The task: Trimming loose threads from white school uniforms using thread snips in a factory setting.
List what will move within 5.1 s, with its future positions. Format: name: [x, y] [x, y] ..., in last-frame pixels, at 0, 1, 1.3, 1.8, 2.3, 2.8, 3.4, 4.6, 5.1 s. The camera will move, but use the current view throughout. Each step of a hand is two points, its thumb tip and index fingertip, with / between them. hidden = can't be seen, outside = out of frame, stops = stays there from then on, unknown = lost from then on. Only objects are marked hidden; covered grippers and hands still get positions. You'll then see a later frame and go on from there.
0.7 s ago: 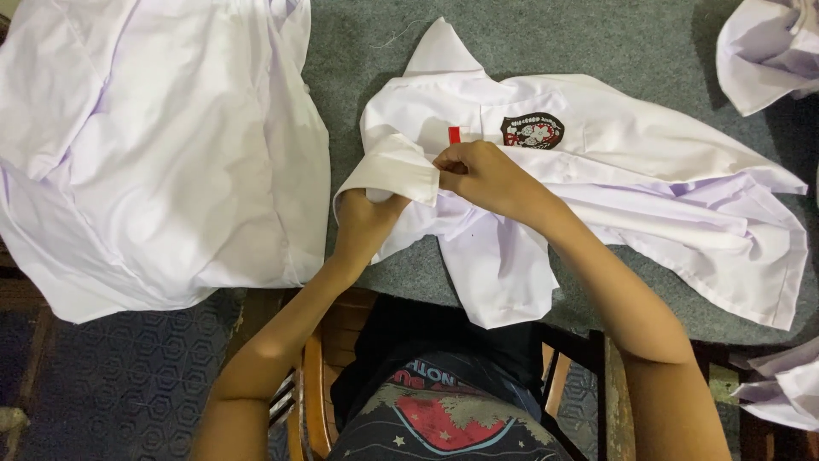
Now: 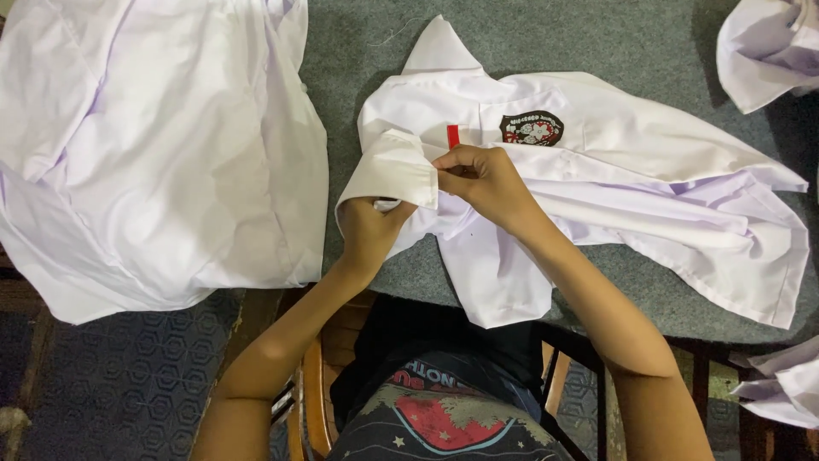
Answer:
white school shirt with badge: [550, 192] [559, 186] [589, 184] [580, 187] [575, 186] [571, 185] stops
left hand: [421, 193]/[397, 203] [436, 251]/[441, 246] [472, 230]/[523, 152] [484, 187]/[493, 169] [450, 188]/[471, 195] [428, 200]/[453, 191] [448, 194]/[451, 200] [432, 195]/[456, 194] [437, 203]/[457, 202]
right hand: [429, 179]/[427, 169] [454, 199]/[466, 181] [510, 194]/[515, 169] [489, 200]/[499, 189] [473, 216]/[494, 192] [464, 195]/[468, 186] [458, 201]/[463, 198] [460, 196]/[463, 186] [457, 192]/[460, 194]

